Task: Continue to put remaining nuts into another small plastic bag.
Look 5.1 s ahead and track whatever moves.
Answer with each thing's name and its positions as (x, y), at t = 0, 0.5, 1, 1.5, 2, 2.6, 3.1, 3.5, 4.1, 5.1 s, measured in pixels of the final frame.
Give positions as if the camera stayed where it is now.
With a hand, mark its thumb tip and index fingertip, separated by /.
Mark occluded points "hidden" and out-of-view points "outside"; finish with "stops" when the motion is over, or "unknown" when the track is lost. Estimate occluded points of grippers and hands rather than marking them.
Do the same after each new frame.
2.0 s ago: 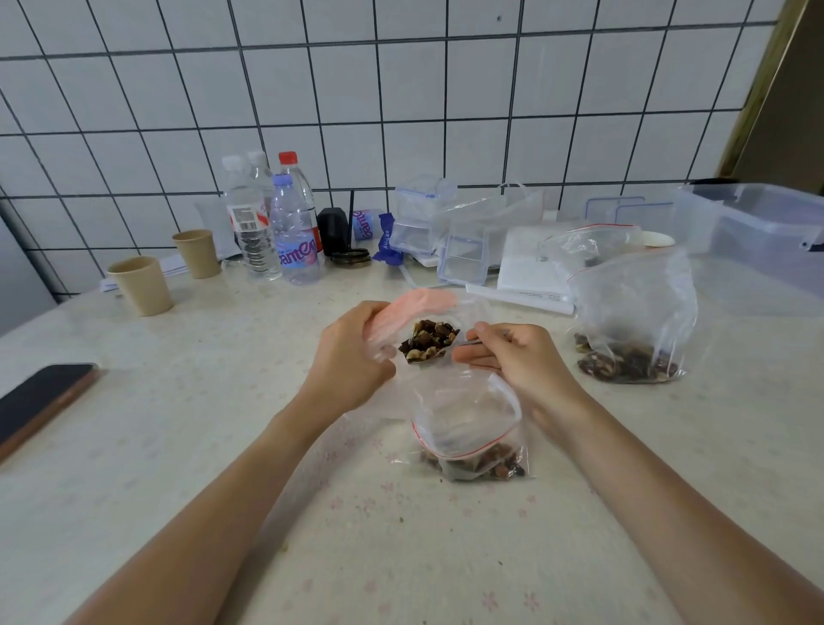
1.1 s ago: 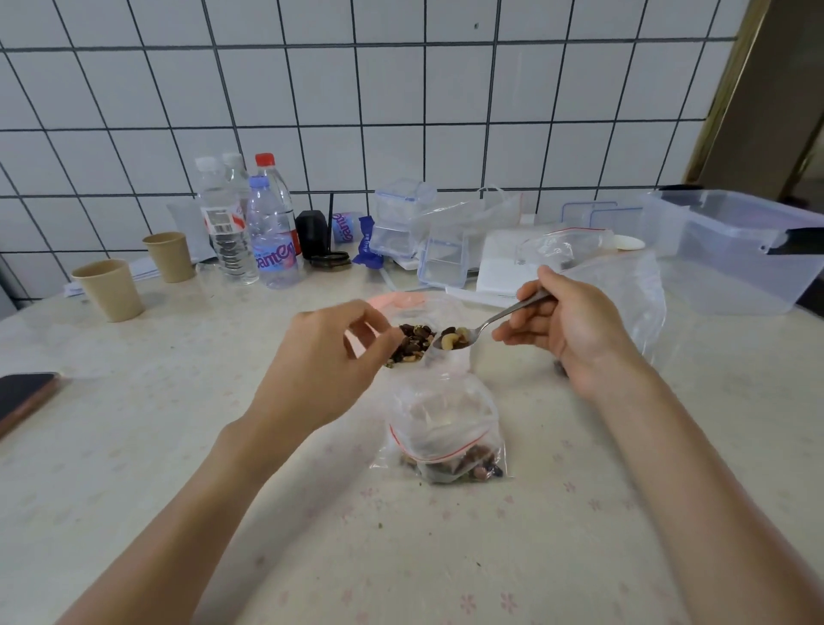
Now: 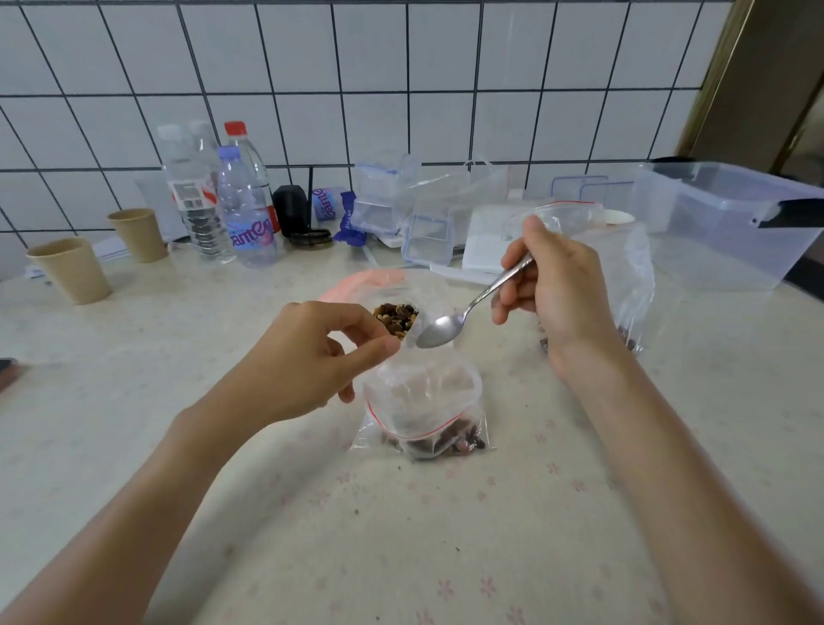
metal spoon: (476, 300) (428, 320) (409, 322) (407, 326) (416, 324) (428, 316) (468, 292) (456, 333) (455, 323) (423, 327)
thin plastic bag with pink rim: (391, 312) (391, 312) (351, 323) (354, 326) (362, 324) (363, 325) (379, 309) (379, 309) (379, 309) (376, 326)
left hand: (395, 340)/(390, 344) (353, 313)/(310, 297) (342, 338)/(336, 331) (345, 358)/(345, 328) (335, 299)/(339, 311) (335, 303)/(317, 285) (376, 313)/(365, 342) (393, 355)/(391, 367) (387, 353)/(384, 365) (347, 289)/(346, 278)
right hand: (530, 220)/(506, 269) (448, 282)/(430, 315) (453, 280)/(432, 316) (432, 298)/(419, 325) (434, 310)/(419, 324) (469, 287)/(444, 309) (521, 236)/(496, 269) (473, 255)/(469, 305) (489, 231)/(479, 283) (445, 300)/(437, 325)

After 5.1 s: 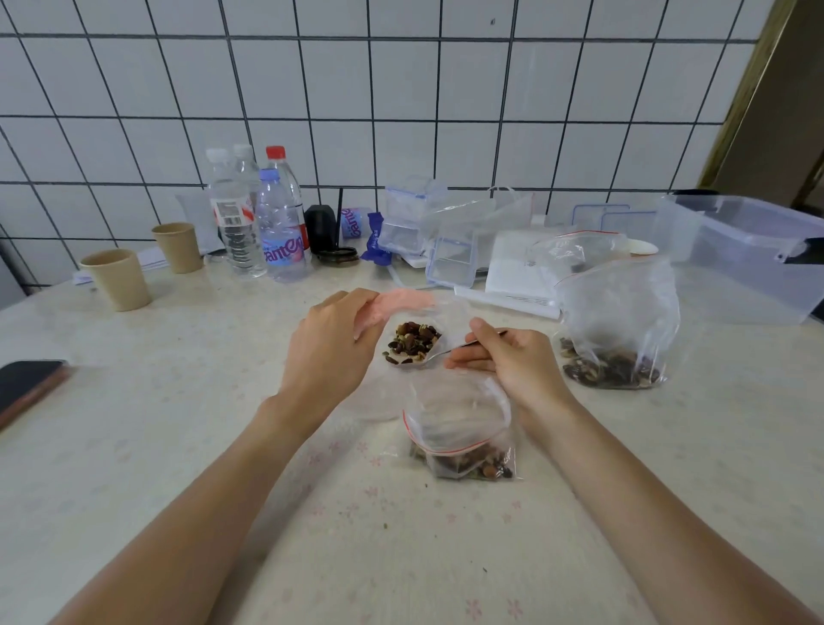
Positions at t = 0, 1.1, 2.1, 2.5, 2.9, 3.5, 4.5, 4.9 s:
metal spoon: (451, 349) (445, 347) (445, 348) (449, 343) (446, 343) (453, 335) (483, 368) (495, 316)
thin plastic bag with pink rim: (404, 345) (394, 350) (392, 347) (393, 347) (393, 345) (386, 345) (409, 328) (409, 328)
left hand: (380, 309)/(378, 299) (385, 382)/(353, 356) (385, 373)/(371, 332) (376, 306)/(378, 329) (355, 308)/(362, 317) (369, 311)/(340, 289) (424, 368)/(422, 381) (403, 324)/(392, 335)
right hand: (473, 324)/(464, 348) (459, 326)/(448, 348) (463, 327)/(453, 353) (466, 330)/(458, 344) (464, 334)/(456, 340) (483, 316)/(467, 330) (500, 323)/(492, 353) (546, 274)/(527, 300)

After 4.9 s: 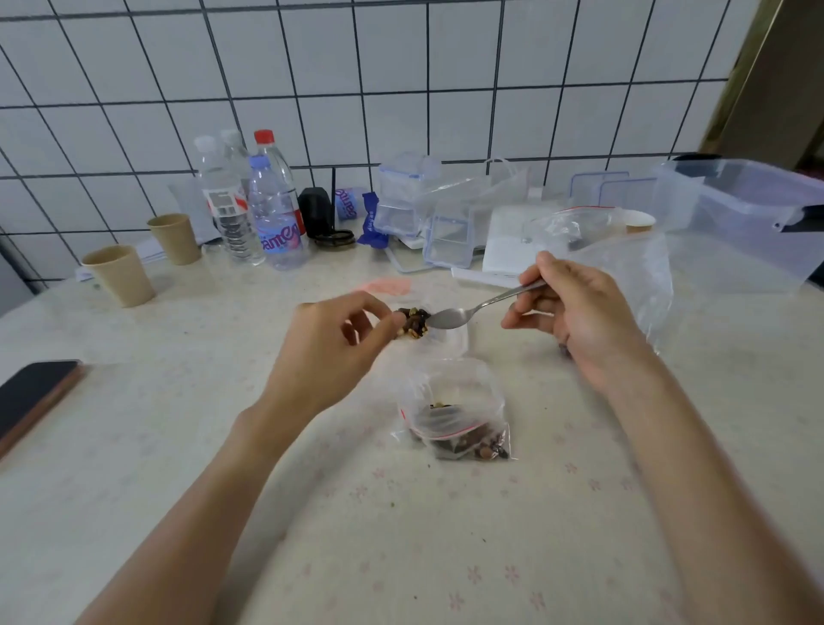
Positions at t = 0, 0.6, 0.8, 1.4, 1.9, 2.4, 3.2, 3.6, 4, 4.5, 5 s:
metal spoon: (489, 302) (446, 329) (463, 332) (450, 320) (455, 319) (438, 322) (443, 319) (475, 308) (495, 333) (493, 327) (453, 321)
thin plastic bag with pink rim: (409, 327) (388, 332) (388, 334) (386, 334) (389, 339) (385, 344) (377, 341) (401, 341) stops
left hand: (400, 315)/(390, 325) (385, 356)/(359, 341) (375, 341)/(362, 331) (377, 356)/(371, 327) (382, 351)/(374, 314) (378, 316)/(383, 307) (369, 313)/(348, 294) (374, 291)/(363, 274) (424, 367)/(418, 378) (417, 369)/(416, 372) (377, 298)/(330, 273)
right hand: (538, 258)/(520, 285) (472, 300)/(461, 320) (482, 291)/(479, 317) (465, 282)/(460, 306) (475, 284)/(471, 308) (459, 308)/(449, 316) (483, 298)/(466, 313) (521, 266)/(501, 291) (519, 273)/(511, 307) (525, 259)/(513, 298) (482, 289)/(478, 309)

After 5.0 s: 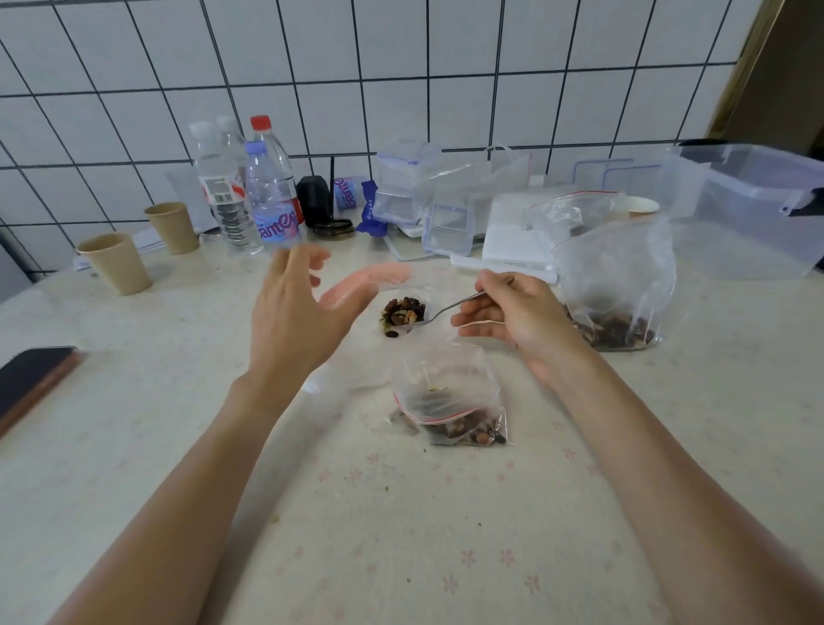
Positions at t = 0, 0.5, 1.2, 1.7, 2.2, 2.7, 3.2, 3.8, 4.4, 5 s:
metal spoon: (451, 307) (437, 314) (434, 314) (433, 312) (433, 306) (441, 300) (484, 298) (499, 323) (467, 295) (446, 296)
thin plastic bag with pink rim: (384, 327) (386, 322) (384, 325) (383, 323) (377, 318) (378, 312) (378, 312) (378, 312) (378, 312) (386, 323)
left hand: (373, 282)/(326, 258) (371, 333)/(359, 310) (377, 343)/(372, 312) (359, 286)/(366, 300) (333, 281)/(343, 291) (360, 286)/(327, 252) (403, 331)/(388, 368) (405, 357)/(402, 367) (383, 265)/(356, 234) (356, 283)/(356, 295)
right hand: (481, 274)/(476, 294) (457, 292)/(449, 310) (447, 299)/(441, 312) (449, 305)/(443, 311) (454, 301)/(449, 304) (469, 286)/(463, 291) (528, 264)/(516, 279) (537, 300)/(520, 305) (494, 270)/(487, 289) (458, 293)/(459, 293)

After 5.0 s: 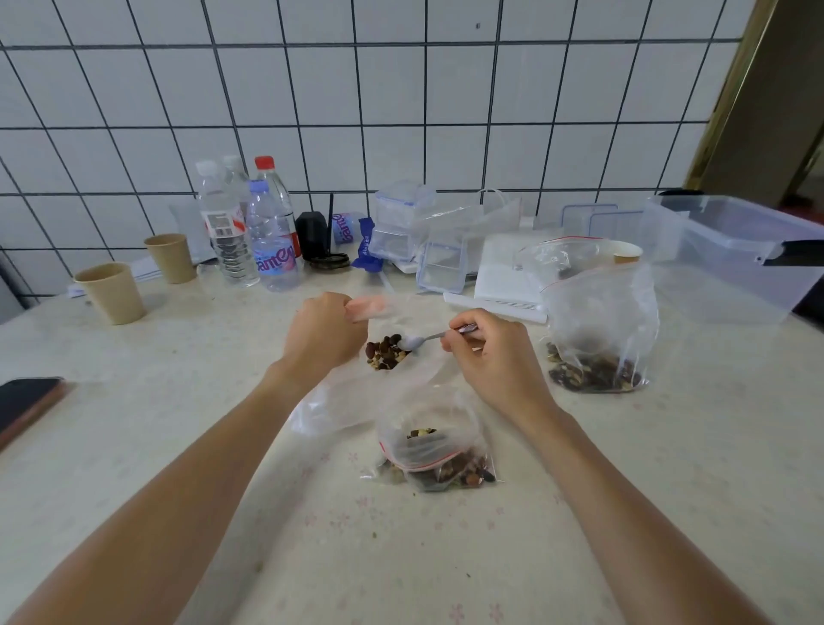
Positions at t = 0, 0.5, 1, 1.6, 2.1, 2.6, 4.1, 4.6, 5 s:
metal spoon: (438, 335) (443, 338) (426, 350) (433, 344) (448, 342) (490, 393) (443, 344) (436, 349) (439, 353)
left hand: (351, 319)/(350, 331) (371, 312)/(371, 323) (372, 323)/(373, 334) (383, 321)/(369, 291) (377, 350)/(367, 339) (392, 395)/(384, 437) (372, 373)/(333, 359) (360, 367)/(350, 361) (358, 367)/(351, 365)
right hand: (450, 332)/(451, 332) (456, 331)/(451, 328) (453, 337)/(445, 345) (463, 331)/(452, 337) (484, 330)/(472, 335) (535, 376)/(523, 384) (464, 334)/(457, 340) (464, 338)/(452, 348) (464, 339)/(455, 350)

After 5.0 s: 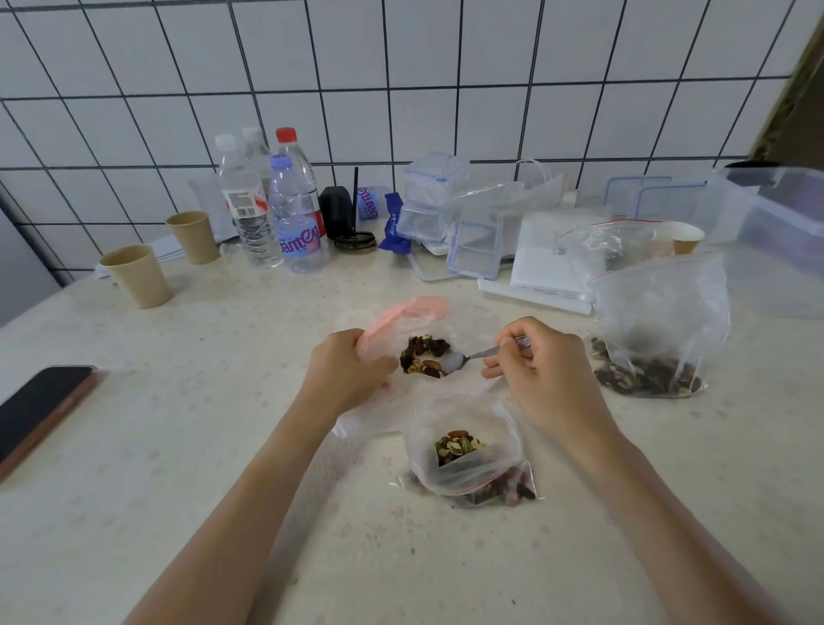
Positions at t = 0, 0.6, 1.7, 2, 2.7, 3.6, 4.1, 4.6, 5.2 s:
metal spoon: (479, 354) (462, 365) (534, 389) (557, 435) (555, 422) (465, 369) (447, 348) (454, 342) (457, 343)
left hand: (389, 362)/(382, 360) (395, 356)/(394, 363) (419, 375)/(400, 409) (430, 410)/(432, 437) (416, 393)/(413, 417) (408, 385)/(367, 338) (413, 380)/(379, 334) (367, 326)/(375, 346) (366, 321)/(370, 323)
right hand: (507, 340)/(497, 351) (493, 355)/(478, 358) (600, 376)/(577, 388) (604, 422)/(587, 431) (608, 409)/(592, 419) (498, 347)/(486, 361) (473, 330)/(463, 345) (483, 330)/(474, 342) (488, 336)/(479, 339)

